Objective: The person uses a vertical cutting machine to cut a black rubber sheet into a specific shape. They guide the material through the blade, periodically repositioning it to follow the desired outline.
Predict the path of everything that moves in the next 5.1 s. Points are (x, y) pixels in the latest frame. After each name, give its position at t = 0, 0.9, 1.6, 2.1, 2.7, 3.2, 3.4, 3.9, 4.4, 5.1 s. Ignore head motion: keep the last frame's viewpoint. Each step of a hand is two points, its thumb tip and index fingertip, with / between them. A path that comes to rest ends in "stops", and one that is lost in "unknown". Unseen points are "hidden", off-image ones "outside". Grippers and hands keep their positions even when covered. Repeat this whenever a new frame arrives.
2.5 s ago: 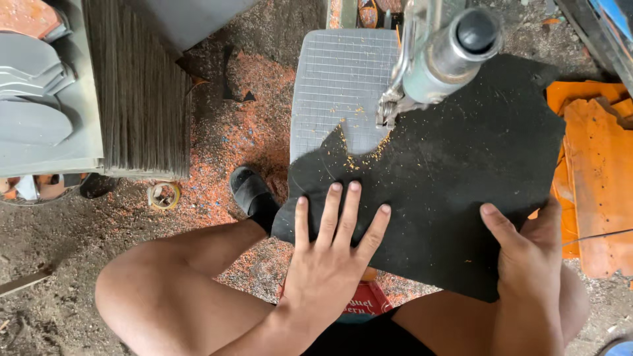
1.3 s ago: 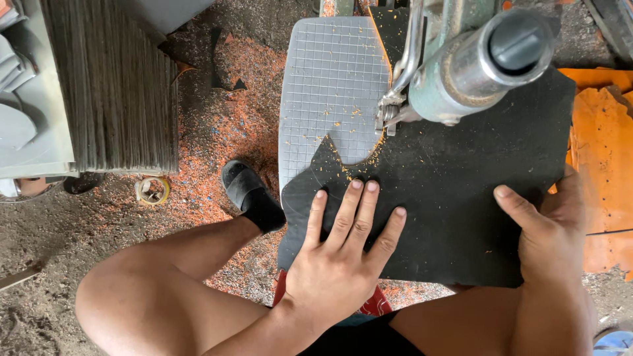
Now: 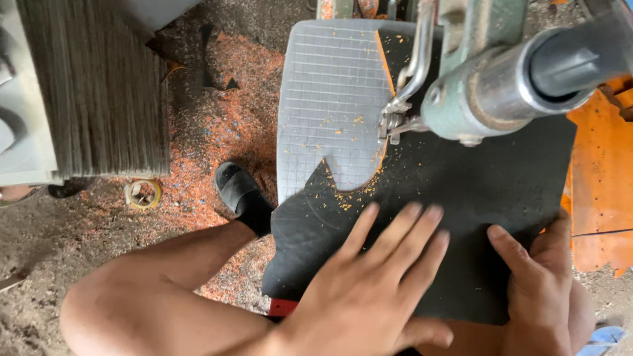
large black rubber sheet: (435, 198) (432, 194) (434, 182) (432, 174) (434, 164) (432, 169) (435, 168) (437, 164) (422, 150) (409, 148)
left hand: (447, 333)/(433, 230) (345, 279)/(363, 218) (353, 266)/(368, 203) (354, 259)/(368, 194) (372, 265)/(373, 183) (384, 266)/(357, 169) (373, 238)/(351, 162) (325, 159)/(340, 124) (465, 282)/(396, 200) (384, 287)/(365, 189)
right hand: (492, 233)/(530, 191) (493, 222)/(536, 178) (500, 205)/(541, 159) (501, 195)/(535, 159) (504, 183)/(538, 144) (484, 203)/(525, 174) (480, 205)/(518, 185) (446, 233)/(480, 227) (480, 245)/(485, 221) (415, 267)/(445, 238)

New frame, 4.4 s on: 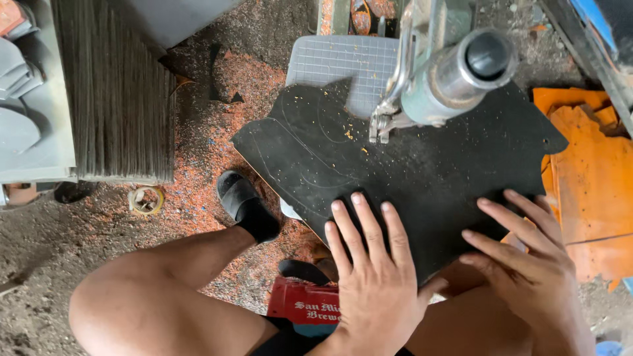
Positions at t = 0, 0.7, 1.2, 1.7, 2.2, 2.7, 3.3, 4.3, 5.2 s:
large black rubber sheet: (410, 163) (398, 160) (396, 156) (393, 152) (370, 157) (362, 159) (337, 141) (344, 151) (337, 154)
left hand: (449, 288)/(385, 207) (372, 291)/(356, 196) (365, 281)/(351, 185) (349, 275)/(349, 178) (320, 274)/(247, 176) (318, 194)/(241, 133) (387, 277)/(334, 192) (277, 193)/(267, 201) (268, 206)/(280, 220)
right hand: (465, 255)/(469, 231) (403, 273)/(430, 246) (387, 271)/(416, 247) (404, 277)/(426, 230) (471, 159)/(486, 143) (471, 177)/(484, 175) (401, 256)/(429, 252) (416, 242)/(458, 194) (412, 236)/(460, 199)

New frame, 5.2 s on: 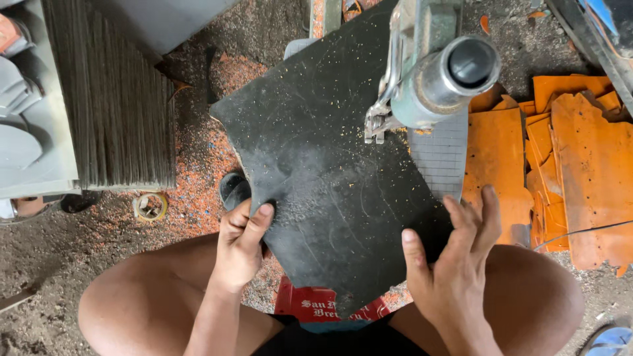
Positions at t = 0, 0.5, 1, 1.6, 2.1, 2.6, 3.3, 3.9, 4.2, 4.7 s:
large black rubber sheet: (331, 153) (329, 155) (325, 150) (331, 147) (331, 140) (331, 134) (333, 120) (345, 96) (350, 91) (356, 81)
left hand: (265, 207)/(278, 220) (249, 189)/(260, 204) (296, 218)/(253, 172) (339, 266)/(340, 219) (346, 259)/(345, 212) (347, 252)/(346, 204) (346, 236)/(348, 183) (376, 242)/(338, 156) (364, 234)/(336, 147) (361, 221)/(338, 122)
right hand: (408, 233)/(454, 196) (374, 249)/(419, 212) (362, 248)/(399, 213) (415, 270)/(411, 233) (418, 264)/(416, 225) (422, 255)/(418, 215) (423, 240)/(418, 197) (400, 233)/(409, 190) (390, 230)/(404, 189) (375, 222)/(396, 183)

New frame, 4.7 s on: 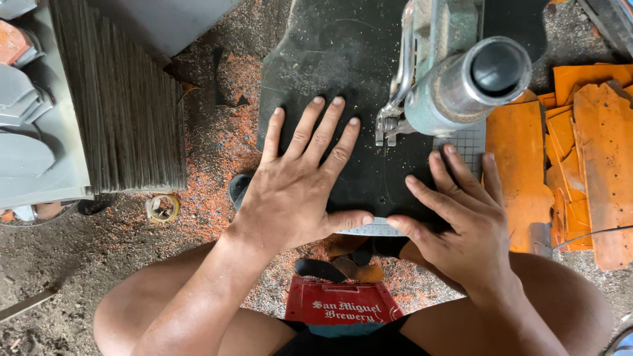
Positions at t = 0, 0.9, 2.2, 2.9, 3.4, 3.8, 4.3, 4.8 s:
large black rubber sheet: (368, 77) (376, 62) (387, 48) (430, 47) (458, 51) (477, 50) (527, 69) (561, 57)
left hand: (376, 222)/(350, 120) (374, 198)/(355, 94) (365, 169)/(373, 59) (355, 150)/(358, 88) (354, 137)/(364, 75) (356, 123)/(379, 66) (375, 97)/(401, 51) (373, 78)/(376, 19)
right hand: (391, 222)/(412, 182) (390, 201)/(412, 157) (382, 166)/(412, 133) (442, 154)/(446, 121) (447, 131)/(441, 122) (431, 143)/(440, 120) (419, 151)/(438, 123) (438, 166)/(433, 88)

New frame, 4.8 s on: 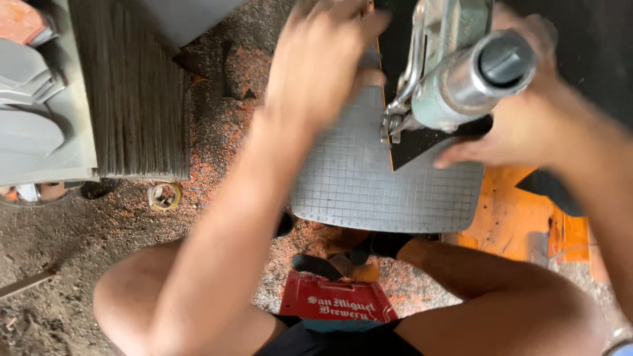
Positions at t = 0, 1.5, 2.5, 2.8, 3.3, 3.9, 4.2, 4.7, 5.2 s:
large black rubber sheet: (564, 64) (509, 221) (517, 198) (540, 161) (556, 60) outside outside (312, 47) (319, 87)
small orange and black rubber cutout: hidden hidden hidden hidden hidden (457, 14) (490, 167) hidden hidden
left hand: (379, 77)/(386, 18) (375, 151)/(358, 131) (379, 123)/(357, 105) (376, 113)/(364, 79) (331, 47)/(366, 27) outside outside (281, 162)/(200, 131) (324, 235)/(264, 175)
right hand: (438, 166)/(438, 89) (408, 181)/(439, 130) (411, 154)/(433, 103) (418, 133)/(434, 77) (419, 108)/(405, 50) (487, 40)/(481, 27) (524, 200)/(528, 198) (388, 268)/(390, 247) (419, 208)/(415, 197)

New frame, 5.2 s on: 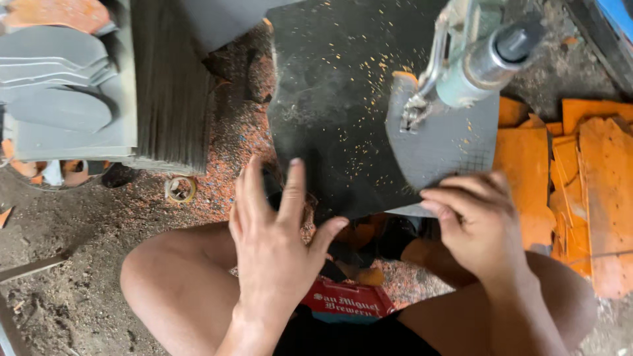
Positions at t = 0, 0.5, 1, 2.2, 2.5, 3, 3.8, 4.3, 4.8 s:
large black rubber sheet: (346, 89) (345, 91) (365, 80) (374, 72) (373, 70) (371, 73) (372, 72) (371, 69) (363, 69)
left hand: (343, 220)/(294, 162) (403, 193)/(359, 139) (389, 191)/(372, 114) (391, 185)/(378, 106) (391, 183)/(378, 103) (391, 181)/(377, 103) (374, 177)/(379, 102) (375, 169)/(382, 97) (381, 164)/(377, 95)
right hand: (430, 204)/(426, 193) (451, 179)/(437, 166) (430, 197)/(419, 183) (429, 193)/(421, 179) (430, 187)/(425, 174) (425, 178)/(434, 166) (428, 169)/(440, 158) (432, 160)/(444, 148) (439, 148)/(449, 137)

